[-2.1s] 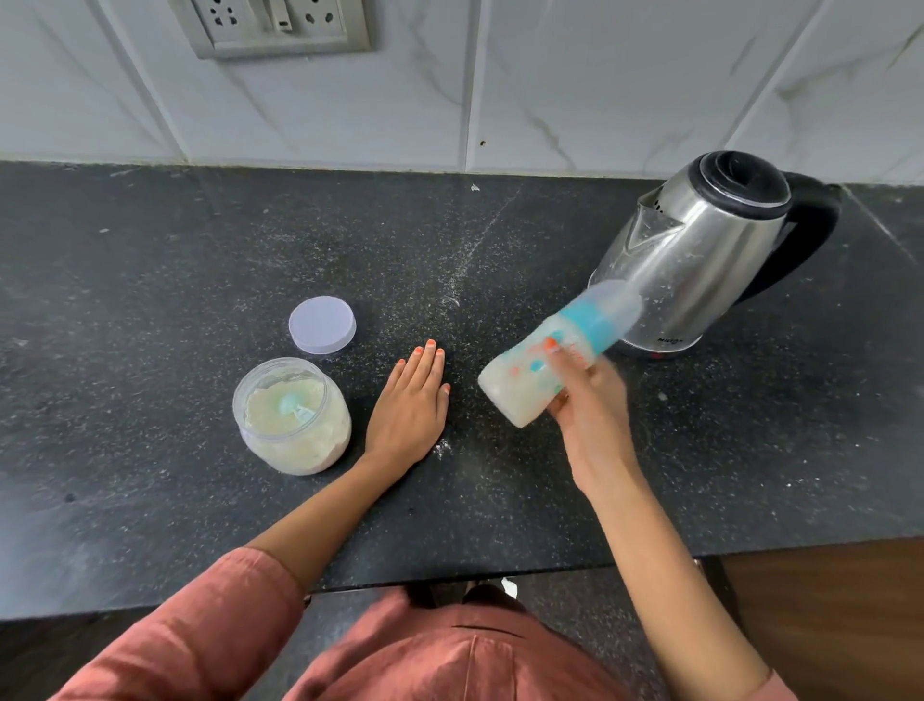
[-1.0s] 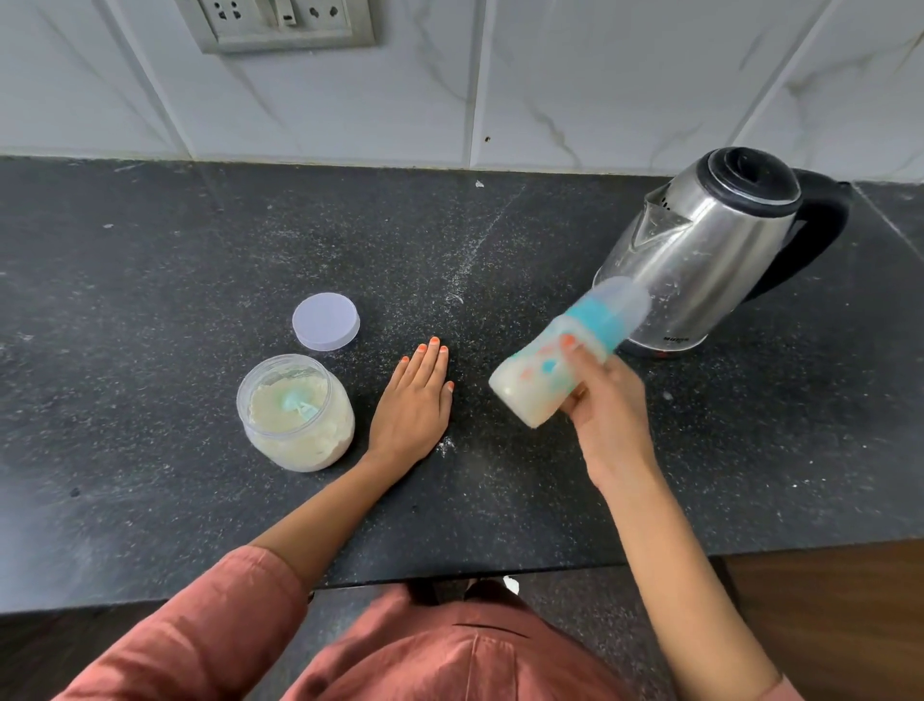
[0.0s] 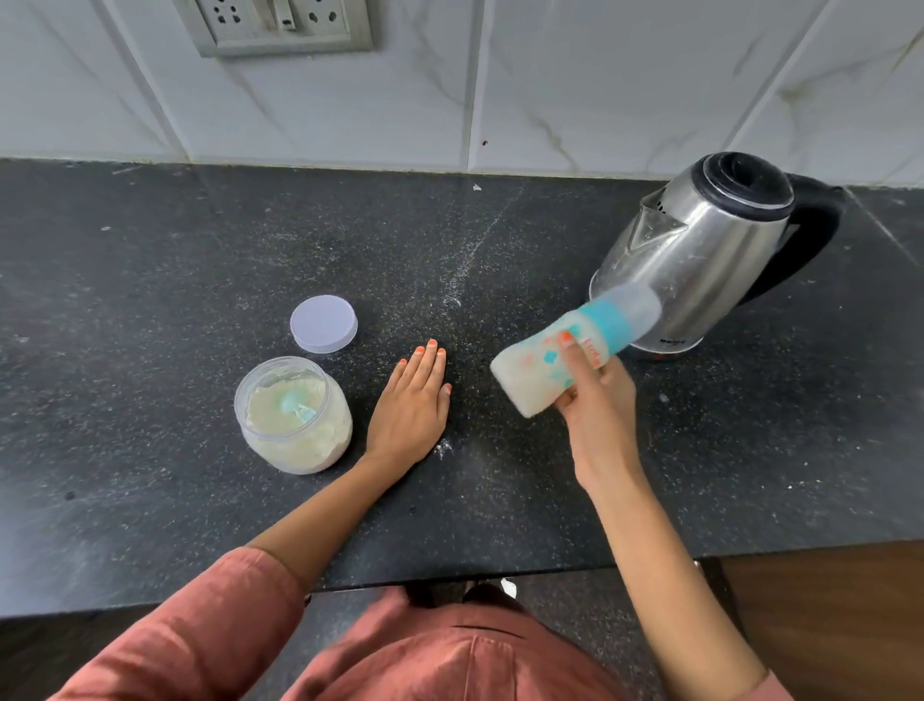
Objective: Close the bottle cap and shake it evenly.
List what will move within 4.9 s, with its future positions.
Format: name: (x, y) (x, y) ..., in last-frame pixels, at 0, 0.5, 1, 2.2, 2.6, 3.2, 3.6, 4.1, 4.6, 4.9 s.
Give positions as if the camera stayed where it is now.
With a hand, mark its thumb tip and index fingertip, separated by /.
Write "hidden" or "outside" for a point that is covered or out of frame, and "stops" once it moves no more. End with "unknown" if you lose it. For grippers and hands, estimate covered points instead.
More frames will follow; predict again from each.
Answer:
baby bottle with blue collar: (576, 347) (530, 378) (534, 382) (585, 353) (570, 350) (519, 385) (520, 377) (527, 306) (524, 268) (525, 267)
right hand: (559, 339)/(565, 324) (513, 376)/(519, 354) (510, 388)/(526, 360) (564, 349)/(576, 329) (556, 342)/(560, 325) (500, 396)/(510, 365) (499, 393)/(516, 361) (504, 327)/(527, 296) (503, 289)/(527, 258) (505, 292)/(529, 257)

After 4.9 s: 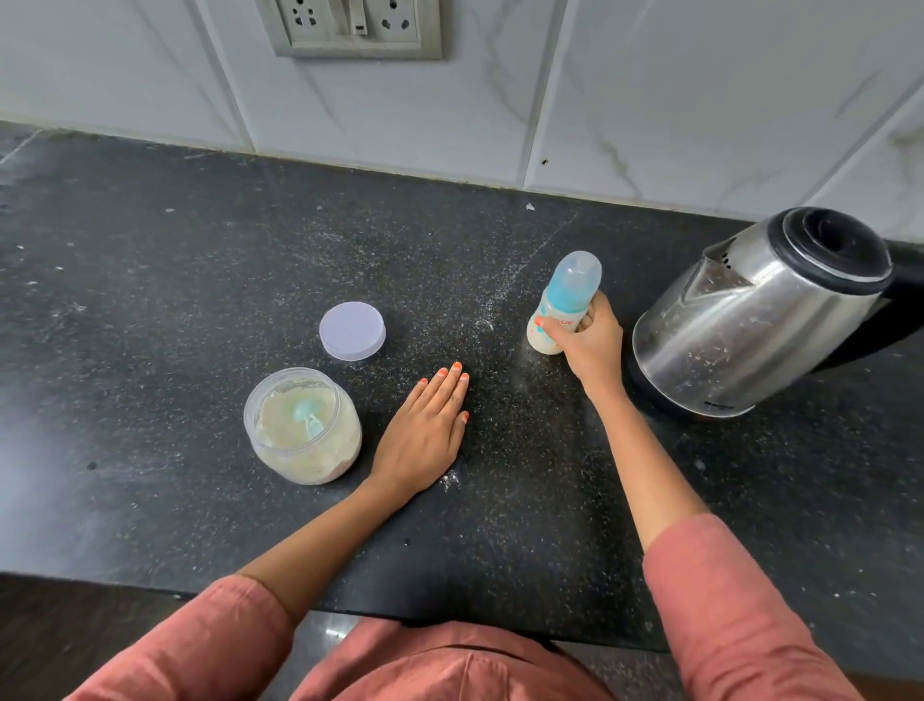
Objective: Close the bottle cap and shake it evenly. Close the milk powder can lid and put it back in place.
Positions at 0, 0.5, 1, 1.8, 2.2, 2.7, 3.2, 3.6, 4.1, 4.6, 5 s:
round lavender lid: (352, 331) (352, 331) (352, 331) (349, 330) (346, 317) (286, 402) (287, 408) (280, 412) (292, 410) stops
left hand: (468, 412)/(463, 370) (468, 406)/(463, 366) (454, 381)/(456, 327) (291, 482)/(306, 361) (304, 476)/(313, 374) (294, 476)/(299, 375) stops
right hand: (540, 324)/(572, 291) (562, 352)/(582, 321) (487, 362)/(483, 342) (332, 360)/(341, 300) (323, 342)/(338, 280) (263, 448)/(257, 347) (257, 446)/(260, 352) (266, 461)/(241, 344) (231, 430)/(278, 343) (235, 426)/(273, 356) (286, 456)/(234, 389)

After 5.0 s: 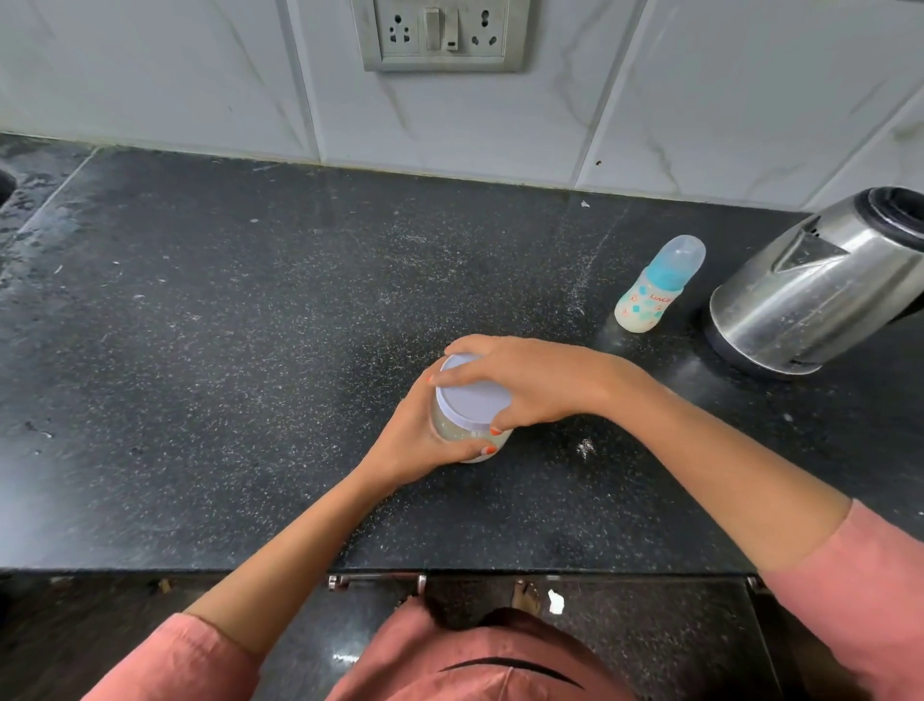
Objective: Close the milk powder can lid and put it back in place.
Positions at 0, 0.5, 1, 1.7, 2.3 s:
clear milk powder jar: (471, 412) (470, 413) (472, 408) (494, 341) (493, 282)
round lavender lid: (475, 387) (474, 390) (477, 384) (500, 312) (499, 252)
left hand: (494, 446)/(470, 361) (495, 445)/(475, 373) (482, 461)/(457, 353) (482, 385)/(472, 309) (489, 315)/(472, 256)
right hand: (487, 427)/(424, 372) (466, 423)/(428, 349) (498, 452)/(510, 346) (498, 388)/(507, 319) (502, 317)/(511, 264)

